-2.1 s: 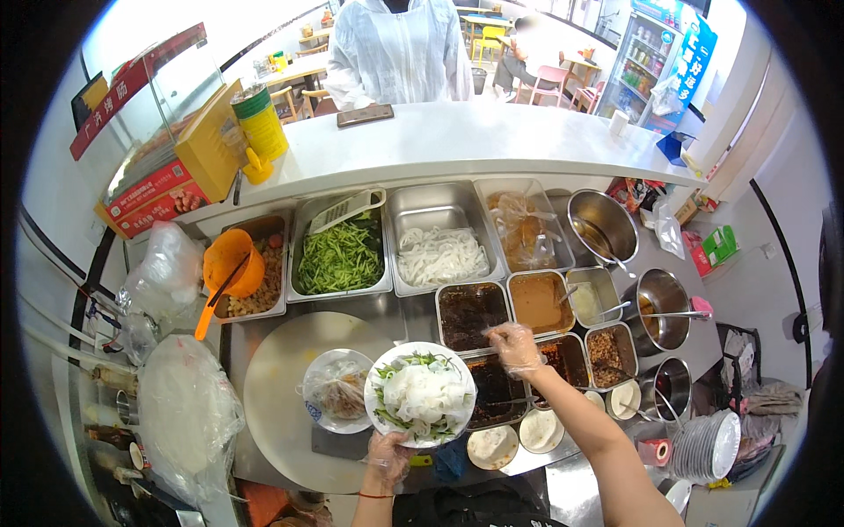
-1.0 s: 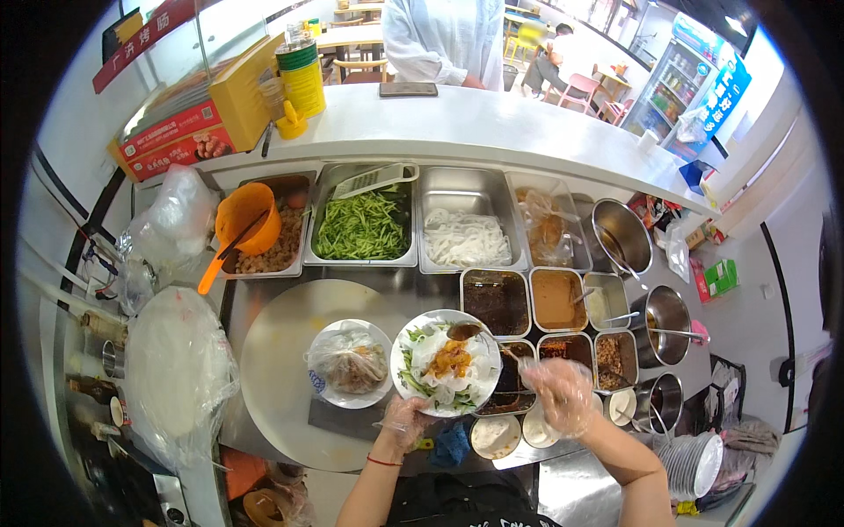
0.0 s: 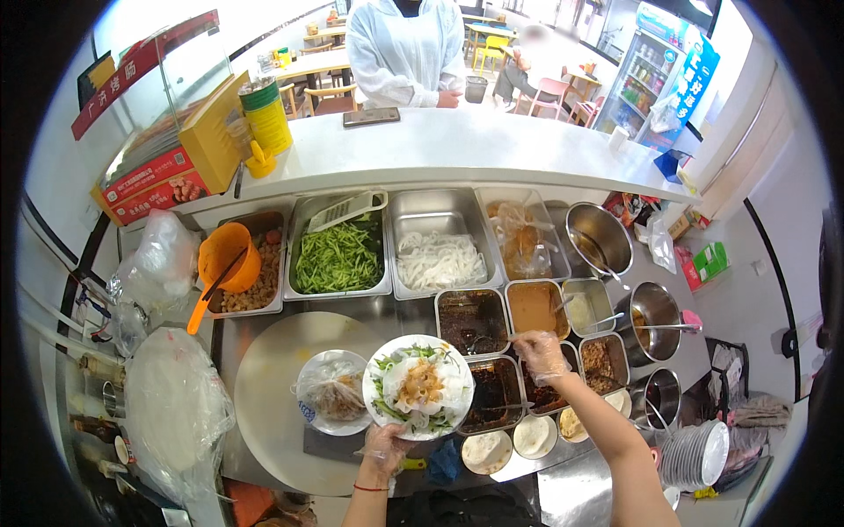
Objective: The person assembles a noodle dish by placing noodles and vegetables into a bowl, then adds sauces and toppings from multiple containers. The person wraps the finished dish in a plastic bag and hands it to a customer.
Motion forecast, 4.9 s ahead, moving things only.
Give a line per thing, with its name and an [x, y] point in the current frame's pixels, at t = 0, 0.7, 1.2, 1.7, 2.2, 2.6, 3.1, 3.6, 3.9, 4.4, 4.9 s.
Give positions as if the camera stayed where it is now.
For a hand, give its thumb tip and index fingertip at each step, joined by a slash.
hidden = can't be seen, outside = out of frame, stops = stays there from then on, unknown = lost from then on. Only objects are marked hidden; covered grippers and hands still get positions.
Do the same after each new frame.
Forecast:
plastic-lined white bowl of noodles and cucumber: [418, 386] [426, 385] [423, 387] [416, 387] [450, 379] [476, 372] [483, 363] [505, 348] [503, 348] [498, 352] [451, 365]
small metal dark-sauce ladle: [491, 340] [451, 370] [473, 353] [491, 326] [493, 291] stops
long metal sesame-sauce ladle: [562, 306] [562, 306] [562, 306] [562, 306] [557, 308] [557, 317] [578, 312] [574, 318] [570, 322] [549, 316] [545, 328]
left hand: [401, 430]/[400, 402] [408, 426]/[405, 402] [404, 428]/[402, 400] [398, 429]/[397, 402] [423, 419]/[424, 392] [451, 410]/[453, 387] [459, 400]/[460, 378] [482, 383]/[483, 362] [481, 382]/[479, 361] [475, 387]/[474, 364] [422, 404]/[423, 377]
right hand: [519, 342]/[514, 339] [511, 393]/[501, 388] [526, 387]/[517, 380] [513, 339]/[510, 333] [557, 296]/[564, 295] [568, 345]/[565, 336] [617, 309]/[608, 314] [624, 347]/[618, 343] [629, 373]/[625, 368] [609, 329]/[599, 329] [557, 344]/[556, 338]

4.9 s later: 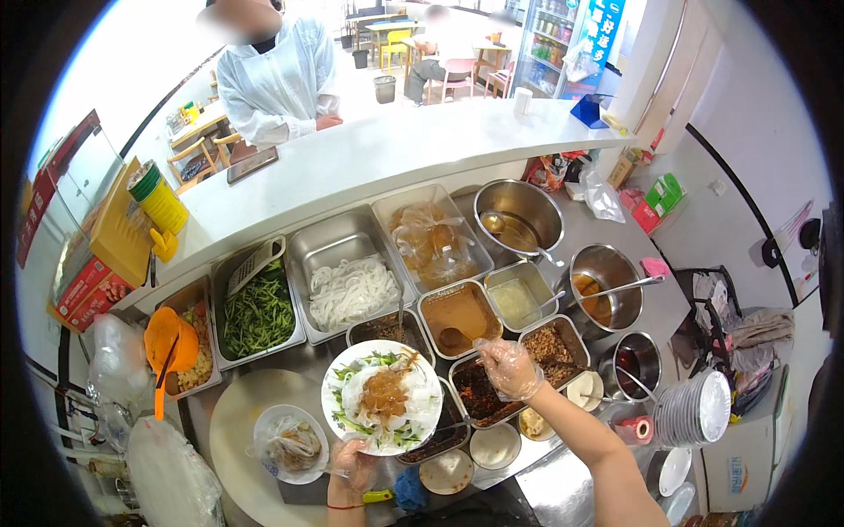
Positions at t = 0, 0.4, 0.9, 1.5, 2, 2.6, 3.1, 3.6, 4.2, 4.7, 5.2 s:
plastic-lined white bowl of noodles and cucumber: [382, 397] [389, 393] [423, 370] [426, 367] [390, 402] [335, 451] [416, 426] [446, 406] [471, 402] [493, 395] [420, 442]
long metal sesame-sauce ladle: [464, 341] [473, 336] [458, 331] [471, 338] [486, 340] [493, 321] stops
metal topping spoon: [566, 374] [566, 374] [566, 374] [566, 374] [566, 374] [566, 374] [563, 364] [547, 360] [565, 365] [553, 387] [569, 368]
left hand: [362, 443]/[360, 413] [371, 438]/[371, 413] [400, 411]/[403, 391] [407, 409]/[406, 384] [359, 453]/[368, 435] [321, 505]/[319, 469] [387, 475]/[392, 443] [428, 457]/[421, 432] [448, 446]/[449, 421] [468, 437]/[470, 416] [393, 499]/[390, 463]
right hand: [484, 353]/[481, 348] [514, 319]/[509, 326] [536, 321]/[527, 325] [558, 327]/[547, 333] [519, 339]/[525, 329] [480, 386]/[483, 373] [574, 346]/[591, 345] [547, 370]/[545, 365] [601, 364]/[596, 363] [605, 396]/[610, 394] [504, 407]/[487, 394]

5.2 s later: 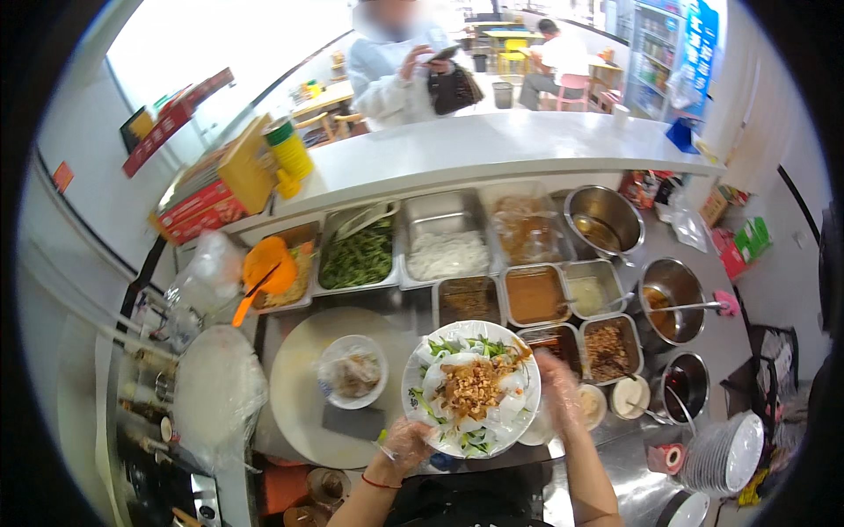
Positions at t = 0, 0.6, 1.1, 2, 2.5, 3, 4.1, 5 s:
plastic-lined white bowl of noodles and cucumber: [471, 389] [307, 430] [307, 416] [315, 392] [340, 380] [373, 363] [370, 366] [386, 356]
blue-patterned bowl with bagged food: [352, 372] [337, 367] [313, 368] [355, 326] stops
small metal dark-sauce ladle: [485, 292] [485, 292] [485, 292] [485, 292] [478, 300] [466, 334] [474, 333] [383, 349]
left hand: [429, 433]/[438, 404] [279, 451]/[292, 435] [288, 438]/[295, 421] [307, 425]/[309, 408] [323, 414]/[327, 397] [351, 395]/[357, 379] [349, 397]/[354, 380] [363, 391]/[373, 375]
right hand: [552, 373]/[541, 362] [312, 379]/[314, 375] [299, 387]/[296, 386] [442, 326]/[448, 327] [476, 304]/[483, 306] [463, 345]/[462, 338] [510, 323]/[507, 330] [410, 415]/[390, 395]

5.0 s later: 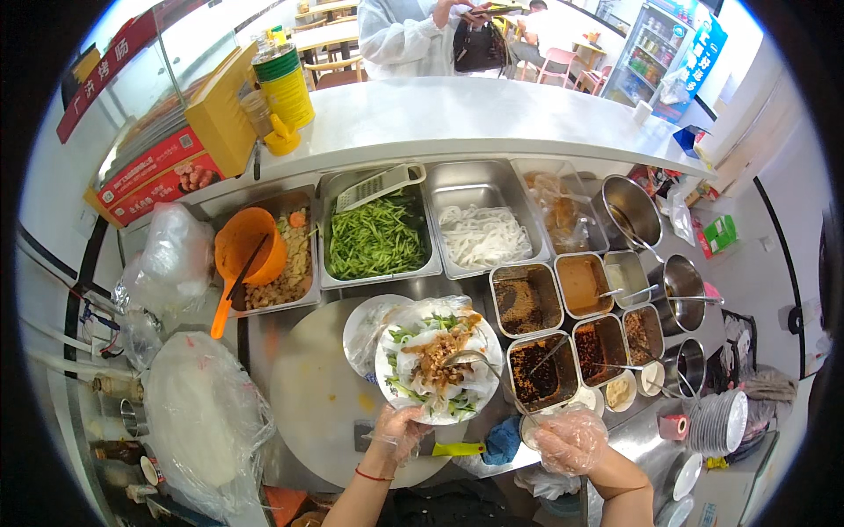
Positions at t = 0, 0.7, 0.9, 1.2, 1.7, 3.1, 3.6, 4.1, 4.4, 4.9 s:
plastic-lined white bowl of noodles and cucumber: [439, 361] [402, 372] [391, 375] [380, 376] [376, 374] [313, 375] [312, 390] [313, 406] [321, 410] [326, 425]
small metal dark-sauce ladle: [485, 368] [521, 292] [515, 298] [521, 306] [527, 307] [524, 310] [532, 311] [534, 316] stops
left hand: [421, 410]/[420, 385] [387, 421]/[383, 391] [379, 425]/[371, 395] [370, 425]/[366, 396] [366, 428]/[361, 395] [304, 422]/[313, 403] [307, 444]/[312, 413] [313, 454]/[306, 424] [323, 451]/[319, 431] [313, 460]/[313, 440]
right hand: [539, 441]/[533, 429] [526, 306]/[525, 306] [515, 302]/[515, 305] [529, 306]/[527, 304] [562, 309]/[557, 312] [553, 310]/[550, 316] [561, 309]/[555, 314] [569, 308]/[565, 313] [574, 311]/[586, 305] [318, 388]/[321, 377]

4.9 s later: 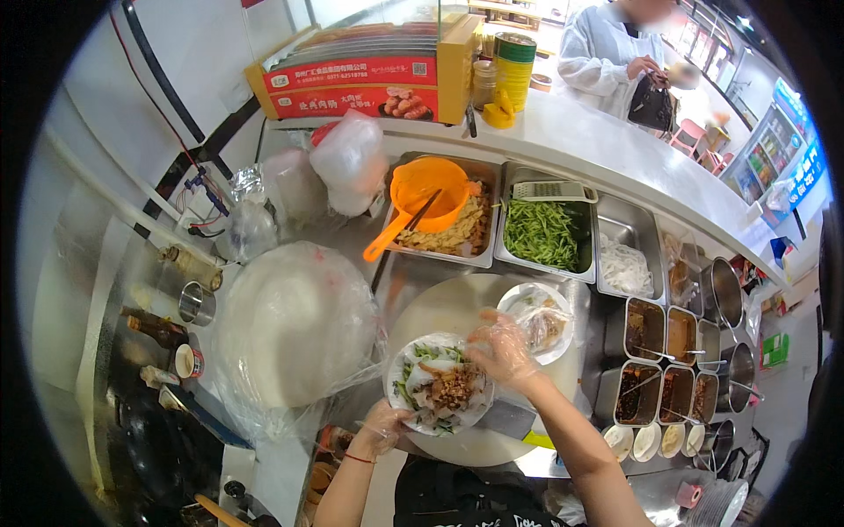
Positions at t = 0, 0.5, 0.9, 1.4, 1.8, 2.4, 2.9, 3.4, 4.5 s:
plastic-lined white bowl of noodles and cucumber: [439, 383] [443, 387] [437, 395] [433, 369] [428, 372] [424, 372] [432, 367] stops
left hand: [412, 414]/[416, 395] [413, 407]/[420, 394] [409, 399]/[418, 389] [403, 391]/[408, 386] [402, 407]/[401, 412] [438, 378]/[433, 349] [387, 388]/[391, 381] [429, 385]/[423, 384] [456, 355]/[467, 344]
right hand: [476, 343]/[481, 333] [453, 337]/[464, 331] [437, 355]/[439, 351] [477, 395]/[477, 401] [472, 359]/[470, 363] [442, 359]/[434, 333] [481, 355]/[468, 347] [446, 359]/[440, 356] [543, 390]/[493, 380]

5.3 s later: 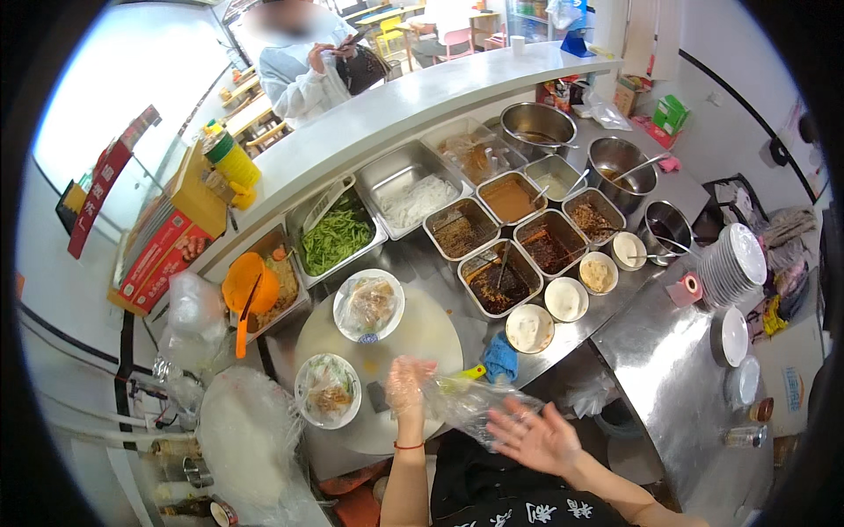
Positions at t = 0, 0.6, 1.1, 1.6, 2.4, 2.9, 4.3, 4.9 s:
clear plastic carrier bag: [593, 393] [593, 393] [593, 393] [593, 393] [593, 393] [593, 393] [582, 404] [590, 432]
left hand: [405, 360]/[414, 354] [387, 402]/[440, 374] [321, 467]/[332, 439] [246, 445]/[248, 436] [260, 479]/[257, 484] [306, 426]/[288, 418] [572, 406]/[566, 392] [567, 412]/[563, 414]
right hand: [552, 398]/[509, 394] [440, 360]/[447, 372] [318, 371]/[332, 379] [269, 403]/[253, 375] [420, 474]/[420, 469] [470, 462]/[476, 461] [565, 409]/[558, 410] [579, 442]/[593, 440]

